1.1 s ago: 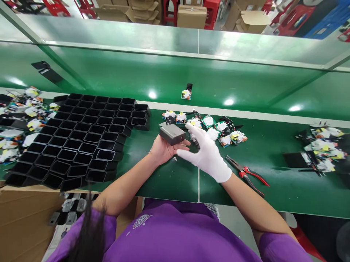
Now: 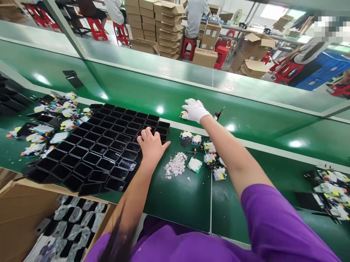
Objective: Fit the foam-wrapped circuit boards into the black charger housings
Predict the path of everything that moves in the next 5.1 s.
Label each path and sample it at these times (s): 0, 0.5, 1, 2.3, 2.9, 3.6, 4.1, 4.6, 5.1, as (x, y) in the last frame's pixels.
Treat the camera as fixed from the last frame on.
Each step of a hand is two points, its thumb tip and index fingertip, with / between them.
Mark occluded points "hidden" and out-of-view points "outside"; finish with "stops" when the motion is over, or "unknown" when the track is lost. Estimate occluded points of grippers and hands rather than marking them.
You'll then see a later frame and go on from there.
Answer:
black charger housing: (163, 138) (163, 137) (172, 141) (204, 167) (202, 167) (204, 173) (204, 177) stops
foam-wrapped circuit board with black cap: (185, 114) (175, 118) hidden (237, 171) (238, 170) (225, 181) (220, 181) (218, 180) (217, 180)
left hand: (167, 140)/(161, 139) (165, 135)/(164, 138) (181, 142)/(172, 133) (204, 168)/(209, 157) (201, 171)/(204, 159) (203, 182)/(210, 164) (204, 185)/(212, 170) (205, 185)/(212, 170) (204, 181)/(213, 169)
right hand: (184, 115)/(184, 109) (173, 121)/(174, 109) unknown

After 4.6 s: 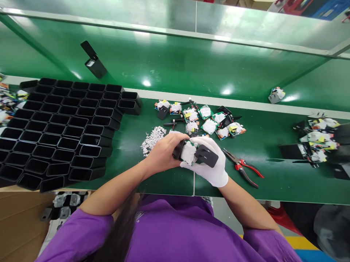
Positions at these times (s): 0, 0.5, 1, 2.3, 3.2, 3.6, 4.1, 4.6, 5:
black charger housing: (179, 150) (179, 149) (178, 150) (179, 153) (178, 152) (179, 149) (184, 143) (183, 140) (181, 135)
foam-wrapped circuit board with black cap: (189, 153) (188, 152) (188, 153) (189, 157) (187, 153) (187, 148) (187, 144) (186, 139) (184, 137)
left hand: (185, 157)/(190, 140) (183, 153)/(190, 140) (185, 156)/(190, 141) (188, 155)/(192, 142) (191, 157)/(190, 140) (185, 150)/(190, 138) (184, 144)/(189, 133) (182, 142)/(187, 130) (174, 129)/(181, 123)
right hand: (179, 162)/(188, 140) (179, 160)/(188, 139) (180, 163)/(190, 139) (179, 167)/(192, 141) (179, 166)/(190, 139) (177, 159)/(185, 131) (178, 152)/(182, 127) (180, 149)/(182, 126) (179, 146)/(179, 127)

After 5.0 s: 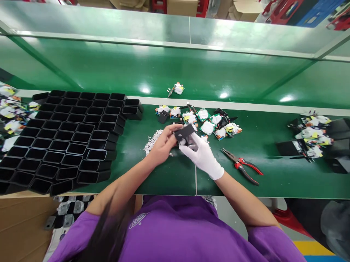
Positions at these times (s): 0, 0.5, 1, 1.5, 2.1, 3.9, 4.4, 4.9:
black charger housing: (182, 136) (148, 122) (149, 123) (149, 121) (170, 131) (182, 216) (176, 165) (174, 165)
foam-wrapped circuit board with black cap: (184, 138) hidden hidden hidden hidden (195, 212) (207, 171) (186, 159)
foam-wrapped circuit board with black cap: (178, 88) (178, 88) (157, 88) (178, 121) (192, 161) stops
red-handled needle-nose pliers: (239, 163) hidden hidden hidden (240, 162) hidden (255, 191) (226, 178)
left hand: (175, 131)/(181, 125) (150, 123)/(156, 117) (149, 123)/(157, 115) (149, 122)/(158, 112) (169, 122)/(174, 120) (170, 210)/(176, 195) (182, 170)/(184, 152) (187, 169)/(183, 147)
right hand: (181, 146)/(180, 129) (172, 96)/(174, 78) (161, 94)/(159, 87) (178, 125)/(175, 116) (239, 167)/(243, 167) unknown

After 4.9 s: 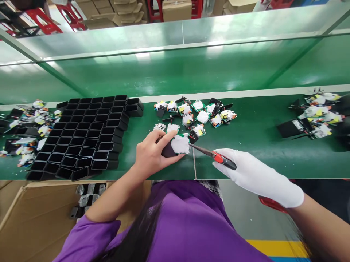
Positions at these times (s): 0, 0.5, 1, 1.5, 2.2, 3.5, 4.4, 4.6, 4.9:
black charger housing: (169, 148) (165, 138) (171, 139) (172, 136) stops
foam-wrapped circuit board with black cap: (180, 144) (175, 134) (183, 137) (183, 133) (183, 135) stops
red-handled needle-nose pliers: (218, 157) (236, 151) (245, 138) stops
left hand: (181, 152)/(175, 131) (173, 140)/(170, 127) (184, 145)/(181, 126) (185, 149)/(177, 124) (182, 146)/(178, 128) (180, 147)/(179, 126) stops
right hand: (214, 160)/(216, 165) (234, 152)/(230, 141) (214, 151)/(215, 140) (179, 143)/(184, 121) (178, 145)/(183, 125) stops

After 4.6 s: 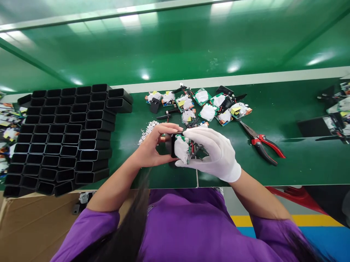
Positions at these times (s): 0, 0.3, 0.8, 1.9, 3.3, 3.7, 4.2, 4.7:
right hand: (176, 161)/(183, 136) (175, 161)/(182, 138) (174, 159)/(180, 137) (174, 158)/(182, 133) (176, 157)/(186, 131) (177, 154)/(185, 129) (176, 158)/(183, 131) (175, 161)/(182, 133)

